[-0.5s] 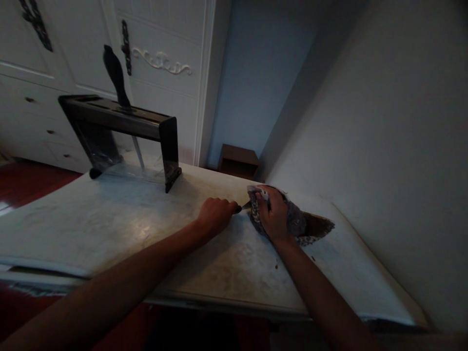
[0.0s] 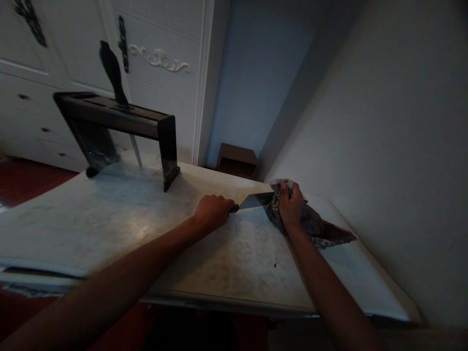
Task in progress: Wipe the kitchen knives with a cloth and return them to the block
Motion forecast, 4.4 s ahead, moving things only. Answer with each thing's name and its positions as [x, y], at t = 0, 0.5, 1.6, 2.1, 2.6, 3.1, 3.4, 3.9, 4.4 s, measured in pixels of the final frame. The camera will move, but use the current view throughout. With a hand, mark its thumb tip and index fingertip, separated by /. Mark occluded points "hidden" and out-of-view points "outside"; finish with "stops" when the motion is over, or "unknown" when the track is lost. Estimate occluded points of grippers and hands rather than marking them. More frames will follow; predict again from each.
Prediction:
steel cleaver with black handle: [250, 202] [252, 197] [237, 168] [245, 177] [247, 174] [247, 174] [256, 175] [265, 187] [264, 181]
brown patterned cloth: [306, 218] [307, 217] [292, 213] [272, 221] [278, 222] [279, 225] [270, 223] [265, 226] [264, 227]
left hand: [227, 211]/[227, 210] [225, 212]/[226, 208] [232, 192]/[230, 198] [241, 198]/[240, 206] [238, 214]/[240, 206] [236, 200]/[236, 207] [239, 198]/[239, 199] [238, 202]/[237, 193] [235, 201]/[234, 191]
right hand: [284, 185]/[282, 185] [299, 185]/[296, 189] [291, 187]/[285, 191] [264, 190]/[257, 192] [244, 204]/[242, 197] [251, 201]/[249, 199] [254, 198]/[253, 196] [258, 205]/[253, 202] [256, 204]/[251, 202]

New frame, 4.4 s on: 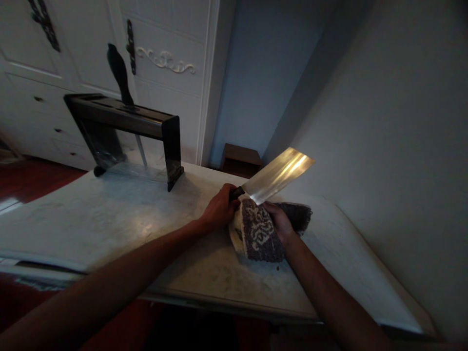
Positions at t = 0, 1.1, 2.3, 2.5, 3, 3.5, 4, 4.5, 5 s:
steel cleaver with black handle: [268, 182] [256, 179] [249, 193] [248, 193] [244, 191] [248, 190] [265, 188] [247, 202] [255, 199]
brown patterned cloth: [267, 229] [278, 221] [289, 224] [291, 222] [309, 222] [297, 209] [287, 222] [291, 217] [295, 216]
left hand: [237, 202]/[237, 191] [232, 197]/[231, 187] [218, 199]/[225, 194] [217, 199]/[224, 193] [217, 197]/[221, 190] [223, 203]/[226, 196] [234, 211]/[237, 206] stops
right hand: [259, 205]/[254, 203] [276, 194]/[269, 197] [275, 199]/[278, 198] [281, 198]/[285, 195] [307, 199]/[310, 200] [309, 188]/[308, 188] [248, 209]/[244, 199] [272, 202]/[266, 188] [284, 191]/[289, 180]

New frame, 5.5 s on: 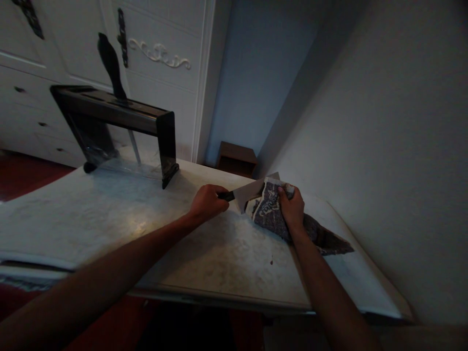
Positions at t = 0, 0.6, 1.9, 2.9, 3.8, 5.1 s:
steel cleaver with black handle: [247, 193] [252, 189] [247, 176] [262, 177] [270, 183] hidden
brown patterned cloth: [291, 216] [298, 214] [275, 219] [271, 225] [260, 225] hidden
left hand: [224, 205]/[230, 198] [223, 202]/[229, 195] [237, 199]/[230, 193] [239, 199]/[240, 196] [246, 206]/[248, 195] [242, 195]/[241, 187]
right hand: [280, 187]/[284, 186] [307, 195]/[306, 199] [279, 192]/[281, 192] [248, 204]/[250, 193] [264, 194]/[255, 197] unknown

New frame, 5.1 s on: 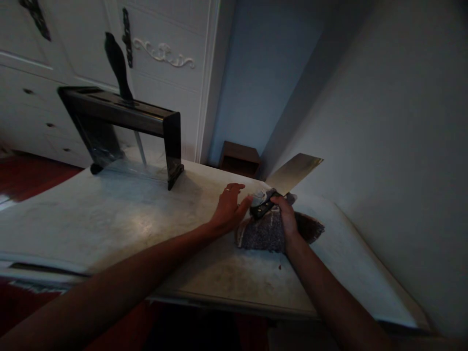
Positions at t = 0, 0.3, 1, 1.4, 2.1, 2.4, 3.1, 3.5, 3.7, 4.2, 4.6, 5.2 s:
steel cleaver with black handle: hidden hidden [276, 177] [271, 175] [280, 181] [284, 183] [273, 174] [267, 168] [263, 170] [265, 171] [260, 169] [268, 185]
left hand: [249, 197]/[247, 188] [265, 219]/[273, 211] [263, 210]/[263, 207] [265, 213]/[266, 214] [256, 222]/[262, 229] [262, 219]/[258, 214] [255, 215]/[250, 210] [250, 207]/[246, 198] [246, 206]/[242, 201] [246, 208]/[242, 203] [248, 203]/[243, 200] [249, 212]/[246, 209]

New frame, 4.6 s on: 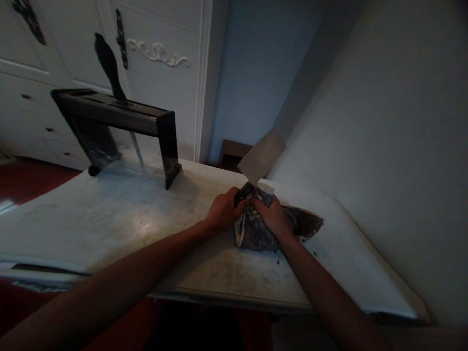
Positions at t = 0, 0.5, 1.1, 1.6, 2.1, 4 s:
steel cleaver with black handle: [257, 166] [263, 181] [259, 176] [256, 176] [239, 161] [109, 20]
left hand: [245, 200]/[241, 197] [246, 209]/[244, 206] [236, 186]/[231, 184] [239, 185]/[233, 175] [223, 87]/[210, 117] outside
right hand: [255, 196]/[258, 191] [293, 183]/[277, 190] unknown

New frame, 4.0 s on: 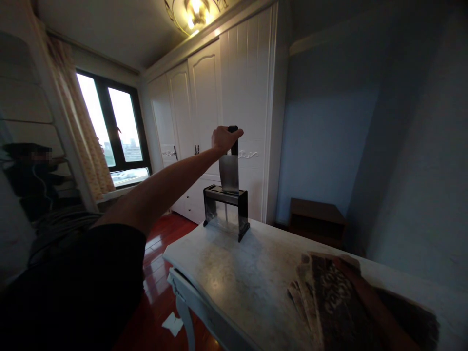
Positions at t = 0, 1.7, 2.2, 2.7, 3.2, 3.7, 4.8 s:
steel cleaver with black handle: [230, 167] [229, 189] [232, 207] stops
honing steel with black handle: [226, 208] [226, 208] [226, 208] [226, 208] [226, 208] [224, 190] [226, 144]
left hand: [241, 131]/[234, 140] [238, 162]/[231, 170] [239, 177]/[233, 184] [243, 176]/[231, 185] [224, 177]/[219, 175] [225, 180]/[223, 180] [222, 116]/[222, 120]

